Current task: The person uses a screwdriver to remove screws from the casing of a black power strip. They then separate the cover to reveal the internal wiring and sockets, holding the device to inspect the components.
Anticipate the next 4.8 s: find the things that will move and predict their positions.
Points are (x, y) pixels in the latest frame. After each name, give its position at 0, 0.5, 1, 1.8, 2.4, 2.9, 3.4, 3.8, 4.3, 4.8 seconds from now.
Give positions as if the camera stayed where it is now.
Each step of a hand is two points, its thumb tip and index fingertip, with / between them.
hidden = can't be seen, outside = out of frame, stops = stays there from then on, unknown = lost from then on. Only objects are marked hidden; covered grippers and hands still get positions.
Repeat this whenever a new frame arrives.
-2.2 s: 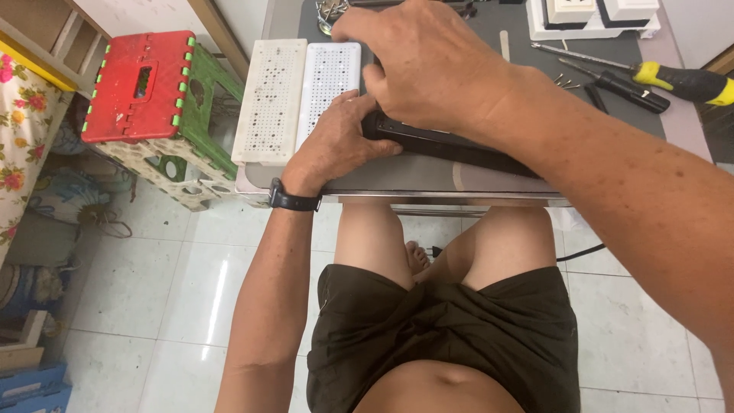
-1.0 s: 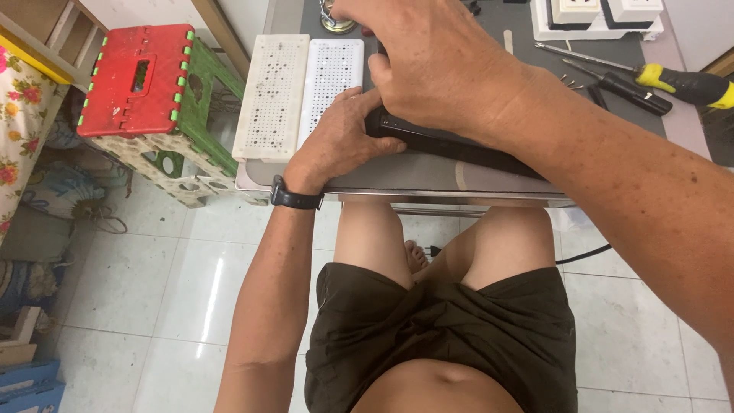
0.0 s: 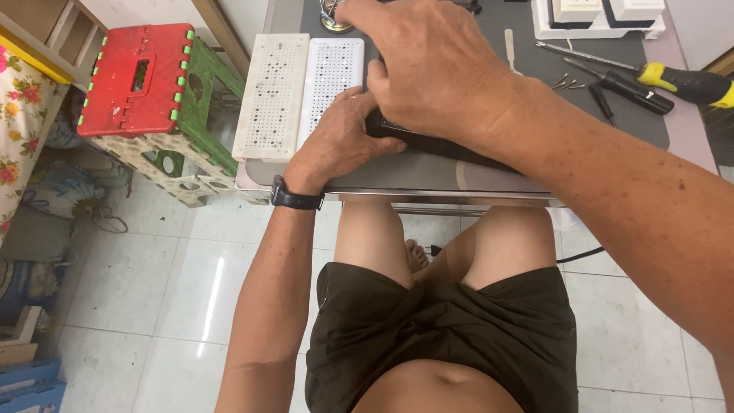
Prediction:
left hand: (401, 146)/(398, 121) (401, 146)/(404, 113) (401, 146)/(402, 116) (402, 146)/(404, 112) (403, 146)/(394, 125) (401, 146)/(398, 120) (400, 146)/(397, 118) (402, 148)/(398, 117) (404, 147)/(399, 120) (400, 148)/(408, 96)
right hand: (393, 60)/(347, 24) (394, 53)/(346, 9) (396, 53)/(346, 13) (397, 52)/(349, 13) (391, 61)/(343, 28) (386, 58)/(355, 40) (388, 58)/(353, 29) unknown

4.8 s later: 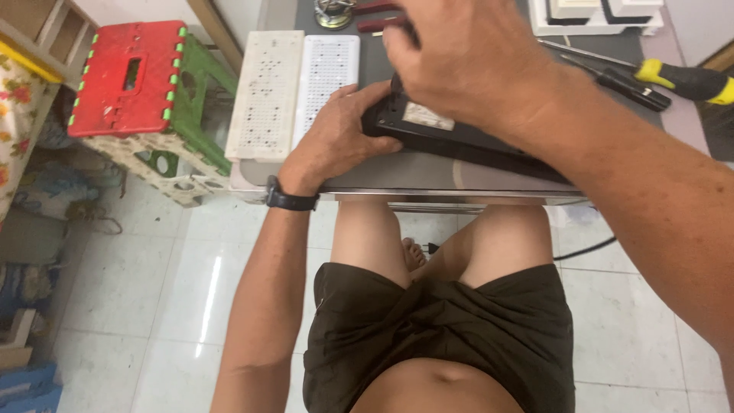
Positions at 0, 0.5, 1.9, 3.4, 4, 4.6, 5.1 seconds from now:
black power strip back cover: (482, 138) (516, 131) (629, 144) (566, 155) (547, 149) (545, 135) (529, 146)
black power strip body with sockets: (482, 157) (509, 156) (643, 133) (561, 174) (540, 171) (538, 158) (524, 169)
black screwdriver with blue cap: hidden hidden outside (692, 265) (693, 221) (677, 192) (604, 127)
left hand: (398, 146)/(405, 93) (403, 132)/(424, 77) (481, 65)/(538, 48) (432, 128)/(475, 66) (418, 134)/(444, 85) (424, 113)/(433, 46) (398, 146)/(413, 93)
right hand: (404, 23)/(421, 28) outside (697, 215)/outside (676, 202)/(695, 230) (652, 184)/(669, 172) (606, 186)/(636, 149) unknown

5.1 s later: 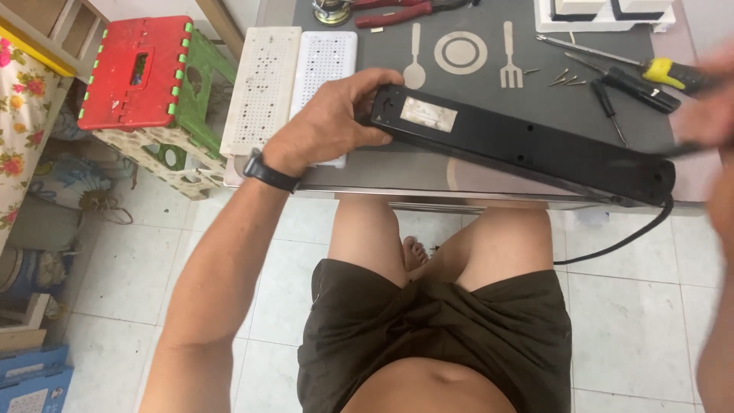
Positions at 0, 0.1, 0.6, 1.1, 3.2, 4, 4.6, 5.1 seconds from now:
black power strip back cover: (522, 142) (516, 141) (538, 144) (567, 152) (512, 134) (507, 148) stops
black power strip body with sockets: (516, 166) (510, 164) (538, 164) (597, 186) (504, 166) (511, 163) stops
black screwdriver with blue cap: (597, 124) (571, 102) (398, 78) (381, 63) (612, 17) (657, 46) (683, 176) (701, 270)
small metal screw: hidden hidden hidden hidden hidden (566, 67) (559, 73) (554, 78)
left hand: (390, 141)/(405, 86) (392, 140)/(403, 85) (385, 138)/(399, 79) (386, 136)/(387, 104) (388, 133)/(409, 69) (468, 94)/(475, 33) (546, 62)/(543, 65) (488, 179)/(546, 102)

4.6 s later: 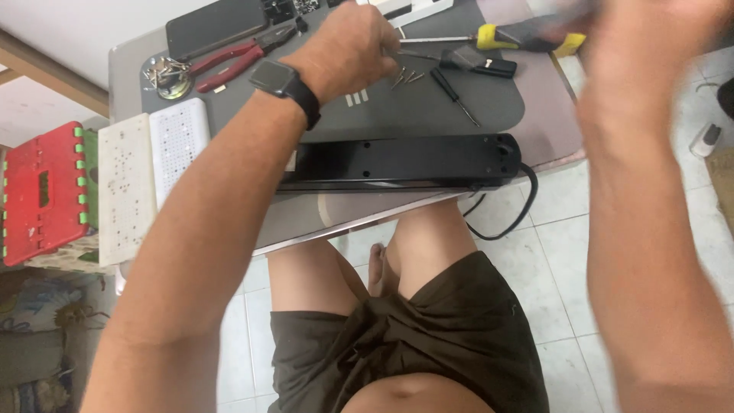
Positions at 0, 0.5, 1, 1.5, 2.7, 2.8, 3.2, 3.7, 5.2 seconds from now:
black power strip back cover: (369, 159) (362, 156) (368, 123) (266, 77) (217, 74) (222, 97) (233, 102) (221, 101) (221, 101)
black power strip body with sockets: (369, 185) (369, 185) (369, 185) (369, 185) (369, 185) (369, 185) (369, 185) (353, 175) (344, 179)
black screwdriver with blue cap: (525, 137) (584, 217) (572, 197) (563, 197) (422, 342) (417, 343) (429, 342) (573, 231) (503, 192)
left hand: (380, 60)/(377, 65) (335, 210)/(361, 116) (336, 180)/(356, 104) (214, 84)/(259, 81) (151, 139)/(147, 86) (173, 143)/(171, 93) (210, 140)/(198, 92) (251, 206)/(241, 134) (248, 208)/(210, 168)

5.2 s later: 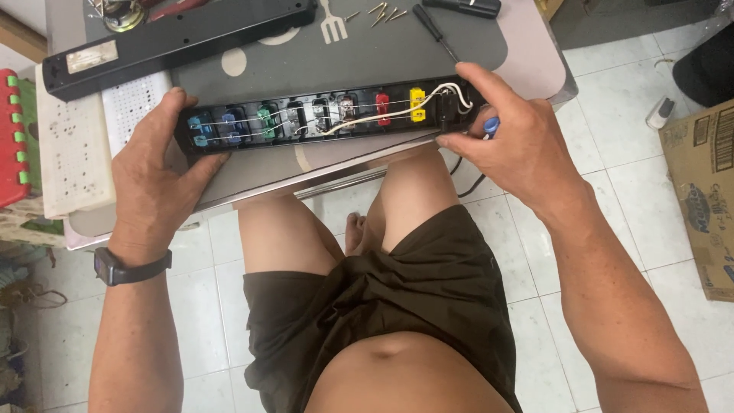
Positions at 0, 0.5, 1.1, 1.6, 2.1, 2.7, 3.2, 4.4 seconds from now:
black power strip body with sockets: (327, 117) (319, 122) (322, 137) (323, 142) (319, 143) (314, 111) (334, 96) (387, 96)
black screwdriver with blue cap: (491, 127) (494, 120) (506, 121) (509, 126) (509, 135) (488, 152) (496, 160) (523, 156)
left hand: (220, 149)/(176, 92) (218, 161)/(156, 104) (203, 183)/(103, 119) (204, 184)/(96, 120) (189, 159)/(140, 129) (193, 102)/(202, 73) (208, 108)/(235, 40) (413, 148)/(440, 46)
right hand: (444, 141)/(457, 69) (445, 137)/(455, 68) (457, 141)/(462, 72) (459, 143)/(466, 72) (455, 145)/(473, 82) (444, 134)/(470, 91) (448, 150)/(494, 94) (490, 132)/(499, 91)

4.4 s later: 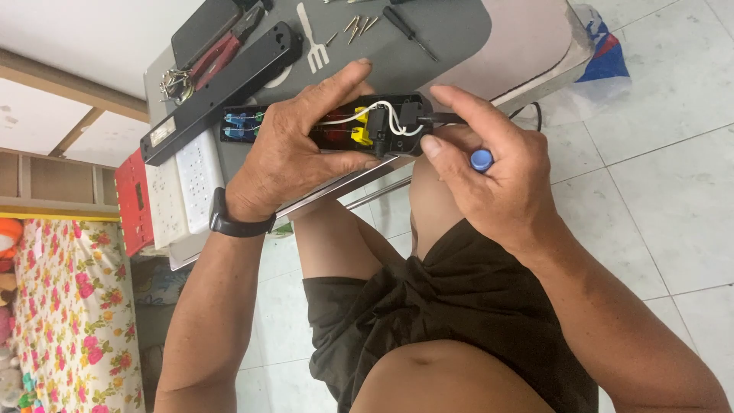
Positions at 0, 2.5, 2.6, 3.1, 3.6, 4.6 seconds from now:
black power strip body with sockets: (333, 124) (291, 123) (287, 125) (283, 125) (284, 126) (304, 121)
black screwdriver with blue cap: (481, 161) hidden hidden (498, 151) (559, 94) hidden
left hand: (379, 165)/(361, 65) (392, 143)/(386, 66) (391, 144)/(386, 65) (383, 157)/(392, 78) (380, 156)/(389, 87) (392, 141)/(399, 117)

